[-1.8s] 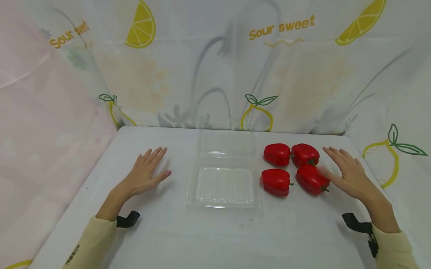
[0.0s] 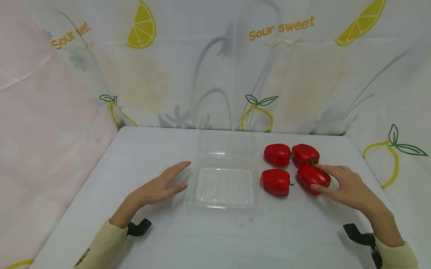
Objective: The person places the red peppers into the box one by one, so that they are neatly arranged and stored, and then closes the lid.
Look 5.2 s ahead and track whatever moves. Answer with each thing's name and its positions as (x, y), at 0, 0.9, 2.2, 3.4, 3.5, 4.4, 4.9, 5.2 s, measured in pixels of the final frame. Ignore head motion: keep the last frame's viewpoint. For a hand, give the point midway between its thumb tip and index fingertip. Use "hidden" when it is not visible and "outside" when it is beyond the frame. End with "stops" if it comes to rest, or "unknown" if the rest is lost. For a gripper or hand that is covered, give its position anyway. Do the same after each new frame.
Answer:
red bell pepper: (313, 179) (313, 179) (309, 176) (272, 165) (269, 165) (240, 173) (227, 178) (221, 182)
right hand: (312, 179) (313, 181) (312, 176) (275, 165) (272, 165) (241, 171) (227, 177) (221, 181)

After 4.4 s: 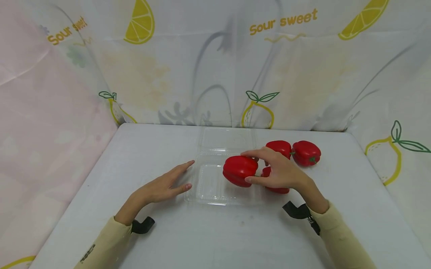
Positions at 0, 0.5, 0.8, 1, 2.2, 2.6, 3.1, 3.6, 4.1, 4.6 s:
red bell pepper: (240, 170) (227, 176) (222, 179) (218, 182) (209, 186) stops
right hand: (242, 169) (227, 174) (222, 179) (218, 182) (207, 188) (211, 187) (227, 175) (249, 169) (263, 172) (272, 175)

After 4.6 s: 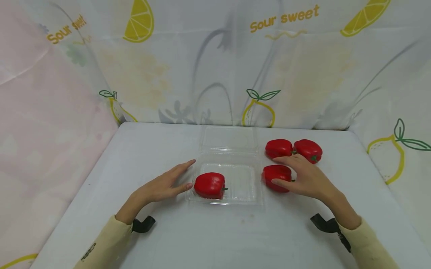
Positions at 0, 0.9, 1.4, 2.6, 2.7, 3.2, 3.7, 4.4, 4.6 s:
red bell pepper: (277, 178) (277, 178) (278, 179) (285, 171) (283, 170) (275, 167) (265, 169) (251, 175) (249, 177)
right hand: (272, 174) (276, 178) (278, 178) (287, 170) (285, 169) (278, 167) (267, 168) (252, 175) (249, 177)

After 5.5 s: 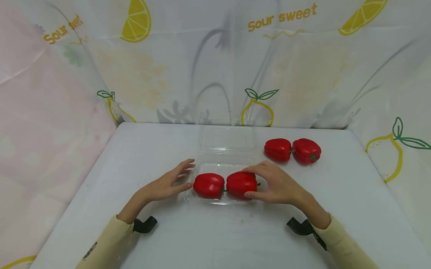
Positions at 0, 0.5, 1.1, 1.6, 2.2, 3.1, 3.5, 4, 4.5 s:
right hand: (241, 185) (241, 188) (243, 191) (252, 182) (270, 164) (274, 148) stops

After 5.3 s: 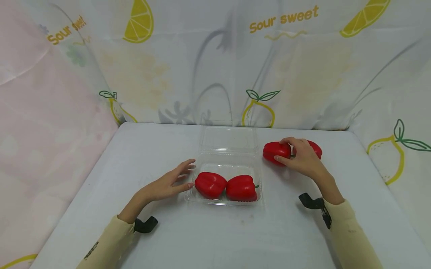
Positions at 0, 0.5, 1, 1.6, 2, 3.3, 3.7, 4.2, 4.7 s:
red bell pepper: (277, 153) (274, 152) (263, 153) (249, 153) (240, 154) (219, 158) (216, 160) stops
right hand: (276, 151) (275, 150) (264, 151) (249, 151) (240, 151) (217, 156) (213, 160) (213, 162) (218, 161)

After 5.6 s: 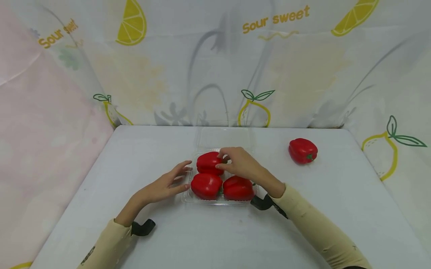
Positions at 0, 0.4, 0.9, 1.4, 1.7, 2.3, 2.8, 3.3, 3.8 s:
right hand: (214, 166) (216, 165) (218, 164) (220, 162) (217, 163) (213, 165) (215, 166) (218, 162) (224, 159)

